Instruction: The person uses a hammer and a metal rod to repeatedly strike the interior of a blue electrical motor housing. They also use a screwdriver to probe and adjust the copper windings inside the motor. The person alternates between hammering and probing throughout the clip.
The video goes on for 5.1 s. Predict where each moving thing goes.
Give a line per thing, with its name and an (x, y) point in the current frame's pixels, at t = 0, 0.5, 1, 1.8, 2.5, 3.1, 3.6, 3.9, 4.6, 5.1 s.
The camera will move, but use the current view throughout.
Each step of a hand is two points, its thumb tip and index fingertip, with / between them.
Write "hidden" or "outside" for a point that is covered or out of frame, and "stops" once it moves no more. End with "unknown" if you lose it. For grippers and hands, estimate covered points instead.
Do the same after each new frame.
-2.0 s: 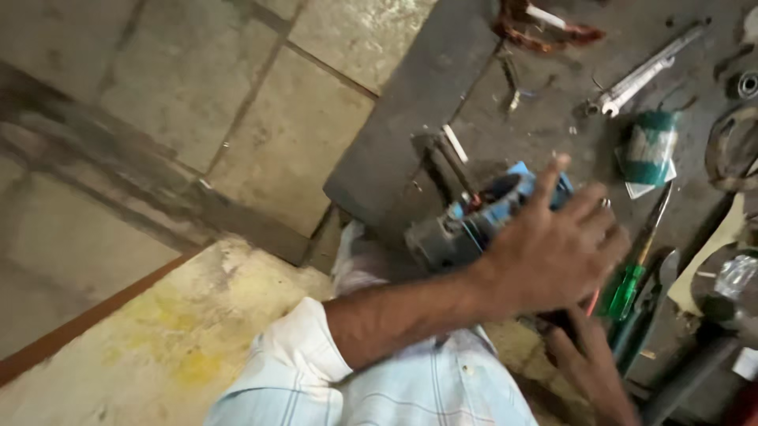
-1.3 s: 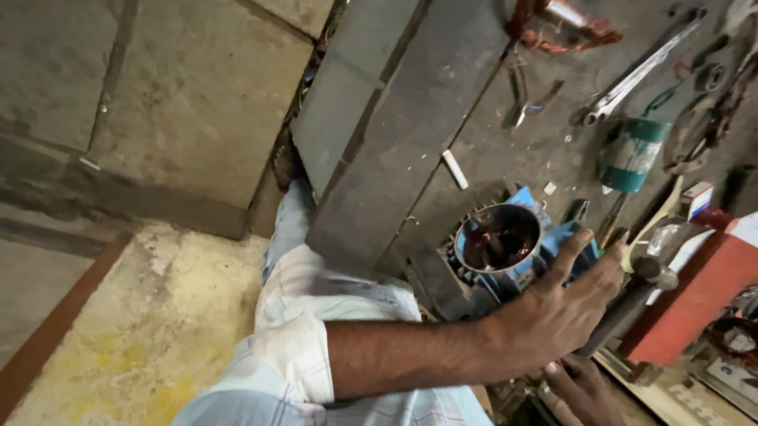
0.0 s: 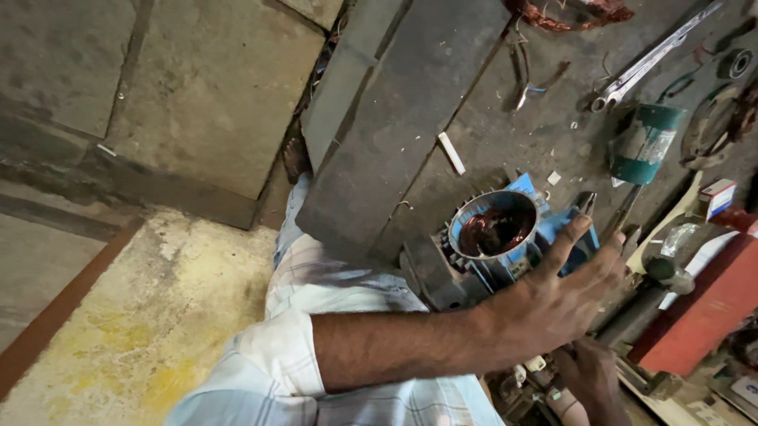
blue motor housing: (497, 246) (480, 229) (500, 243) (484, 228) (497, 236) (496, 247) (478, 231) (469, 213) (463, 212) (457, 211)
ribbed metal rod: hidden (571, 317) (575, 310) (576, 281) (565, 272) (546, 270) (541, 260) (539, 241) (539, 244) (544, 247)
steel hammer: (642, 308) (642, 308) (642, 308) (602, 279) (590, 347) (538, 337) (567, 408) (520, 329) (527, 337) (599, 408)
left hand: (572, 317)/(616, 275) (565, 292)/(557, 274) (547, 299)/(559, 283) (532, 266)/(534, 245) (522, 264)/(536, 250) (513, 263)/(526, 252) (507, 252)/(511, 238) (494, 241)/(500, 227) stops
right hand: (559, 345)/(566, 344) (564, 325)/(587, 322) (568, 321)/(587, 324) (571, 313)/(600, 311) (547, 354)/(550, 356) (504, 373)/(509, 352) (601, 406)/(602, 410) (492, 369)/(497, 343) (503, 382)/(510, 353) (617, 414)/(618, 406)

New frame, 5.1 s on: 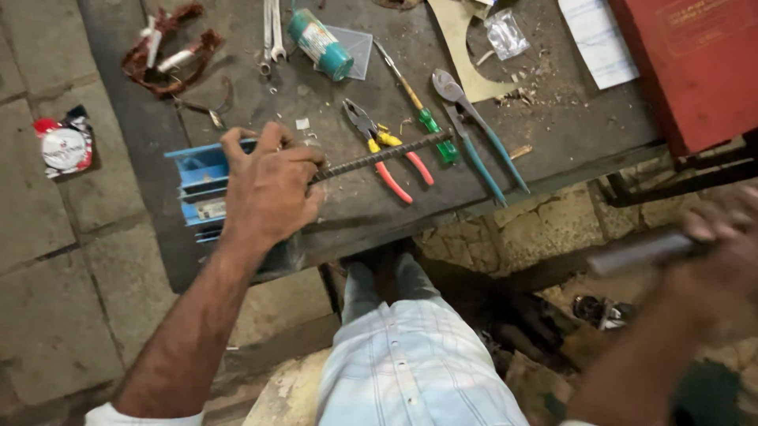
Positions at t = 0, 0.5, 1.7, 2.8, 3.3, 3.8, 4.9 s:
blue motor housing: (227, 204) (227, 188) (226, 198) (209, 188) (237, 175) (231, 172) (201, 190)
ribbed metal rod: (373, 159) (376, 143) (375, 167) (358, 162) (374, 143) (367, 138) (345, 163)
steel hammer: (699, 237) (586, 183) (719, 271) (528, 193) (553, 274) hidden (431, 95)
left hand: (322, 190)/(314, 177) (313, 171)/(325, 159) (333, 185)/(323, 176) (315, 178)/(306, 169) (342, 166)/(325, 143) (326, 162)/(322, 152) (312, 183)/(302, 164)
right hand: (709, 223)/(722, 213) (565, 243)/(570, 229) (753, 244)/outside (518, 254)/(541, 258) (537, 221)/(545, 212) (592, 202)/(603, 201) (403, 150)/(417, 127)

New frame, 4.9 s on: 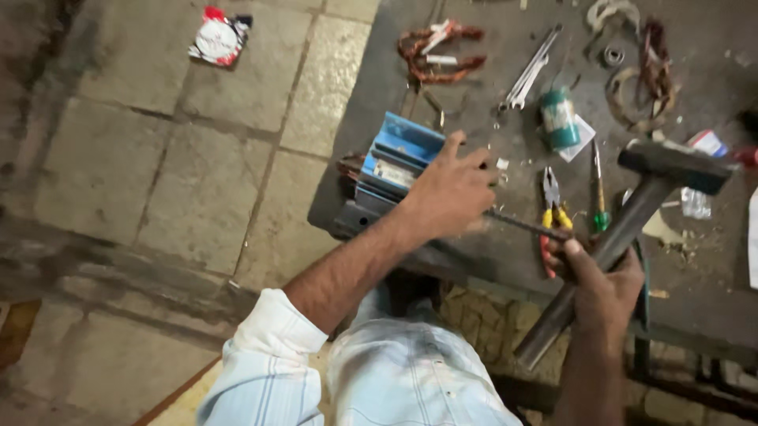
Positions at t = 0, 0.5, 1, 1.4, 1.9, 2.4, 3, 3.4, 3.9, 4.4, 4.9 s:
blue motor housing: (393, 172) (400, 172) (500, 201) (530, 211) (502, 215) (504, 216) (500, 212) (495, 216) (490, 210) (489, 212) (495, 209)
ribbed metal rod: (519, 222) (490, 207) (587, 241) (596, 257) (626, 270) (612, 253) (601, 243) (611, 248) (607, 241) (606, 246) (612, 244)
steel hammer: (630, 219) (629, 208) (751, 269) (719, 311) outside outside (669, 382) outside outside (693, 331) (757, 369)
copper winding coil: (351, 167) (345, 166) (440, 183) (465, 197) (430, 192) stops
left hand: (487, 222)/(486, 202) (432, 198)/(414, 111) (529, 229)/(521, 135) (577, 258)/(586, 172) (595, 267)/(591, 244) (585, 252)/(585, 236) (576, 246)/(568, 230) (578, 250)/(574, 233) (566, 240)/(560, 226) (563, 235)/(559, 229) (576, 244)/(570, 228)
right hand: (576, 243)/(592, 232) (565, 232)/(572, 219) (676, 280)/(694, 274) (673, 299)/(692, 300) (677, 296)/(690, 293) outside (628, 419)/(626, 394) outside (712, 414)/(732, 415) (646, 388)/(655, 372) (677, 377)/(681, 362)

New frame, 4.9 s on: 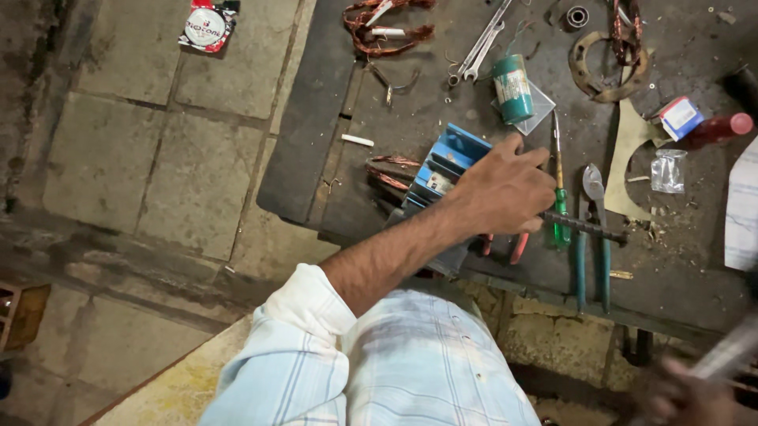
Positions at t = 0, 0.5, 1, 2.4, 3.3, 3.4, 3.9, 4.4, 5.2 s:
blue motor housing: (452, 189) (444, 191) (439, 189) (449, 199) (449, 199) (449, 199) (449, 199) (449, 199) (429, 202)
ribbed metal rod: (568, 222) (541, 219) (536, 218) (505, 226) (495, 231) (495, 232) (479, 221) (478, 218) (643, 236)
steel hammer: (728, 353) (689, 340) (687, 298) (695, 287) stops
copper winding coil: (391, 180) (391, 180) (391, 180) (391, 180) (369, 160) (345, 153) (395, 23) (657, 53) (657, 53)
left hand: (532, 223)/(526, 207) (516, 217)/(515, 210) (509, 219)/(511, 202) (309, 134)/(299, 114) (357, 152)/(350, 146) (332, 142)/(326, 134) (377, 19)/(384, 6) (642, 69)/(629, 2) (473, 162)/(459, 142)
right hand: (648, 361)/(656, 346) (636, 365)/(652, 365) (659, 327)/(700, 321) (518, 246)/(529, 233) (505, 251)/(518, 242) (504, 252)/(516, 241) (491, 249)/(504, 241) (494, 248)/(506, 243) (664, 314)/(677, 316)

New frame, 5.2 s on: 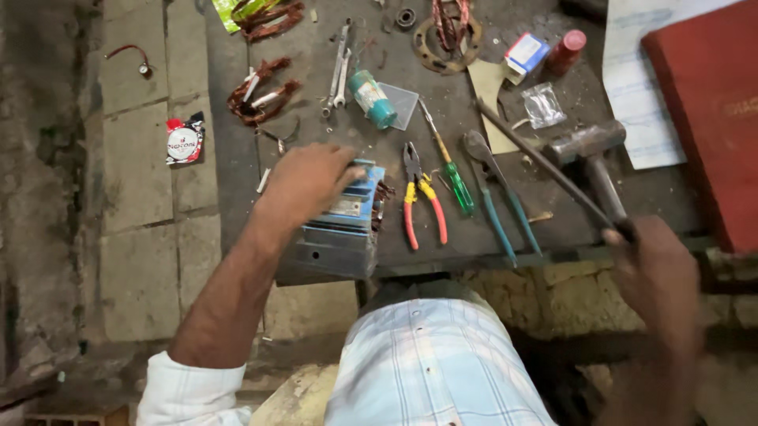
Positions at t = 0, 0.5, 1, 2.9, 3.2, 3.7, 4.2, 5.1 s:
blue motor housing: (341, 219) (330, 202) (342, 191) (347, 181) (339, 179) (340, 180) (340, 177) (341, 172)
ribbed metal rod: (551, 169) (493, 147) (509, 164) stops
green-handled screwdriver: (447, 160) (447, 160) (449, 170) (391, 239) (382, 250) (365, 259) (385, 257) (394, 270)
left hand: (358, 172)/(347, 159) (284, 201)/(276, 177) (362, 220)/(357, 175) (350, 169)/(345, 150) (347, 169)/(352, 123) (349, 172)/(353, 126) unknown
right hand: (608, 233)/(624, 230) (524, 188)/(540, 168) (463, 190)/(470, 167) (414, 259)/(414, 228) (408, 272)/(410, 240) (385, 272)/(389, 242) (408, 276)/(409, 252) (417, 291)/(417, 265)

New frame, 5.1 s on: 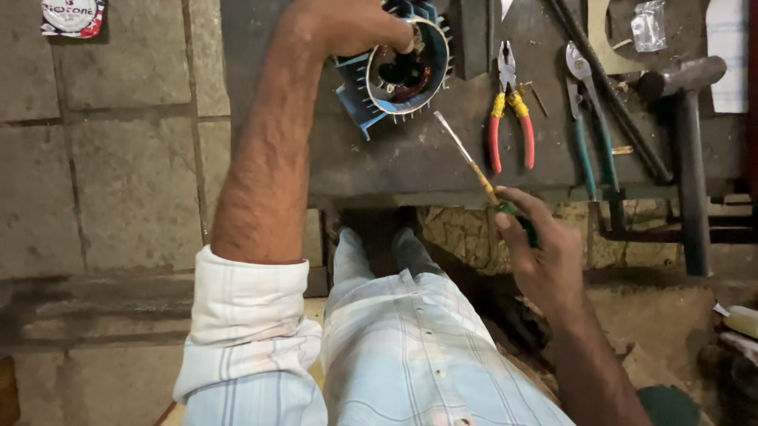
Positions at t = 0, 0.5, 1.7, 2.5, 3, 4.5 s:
blue motor housing: (405, 65) (412, 70) (407, 76) (410, 63) (396, 56) (383, 53)
green-handled screwdriver: (490, 192) (461, 168) (450, 177) (488, 151) (487, 142) (474, 145)
left hand: (404, 41)/(381, 37) (411, 52)/(394, 38) (415, 63)/outside (411, 58)/outside (389, 40)/outside (380, 35)/outside
right hand: (501, 218)/(505, 189) (473, 203)/(466, 169) (452, 211)/(457, 179) (502, 197)/(492, 161) (491, 175)/(502, 139) (483, 184)/(485, 149)

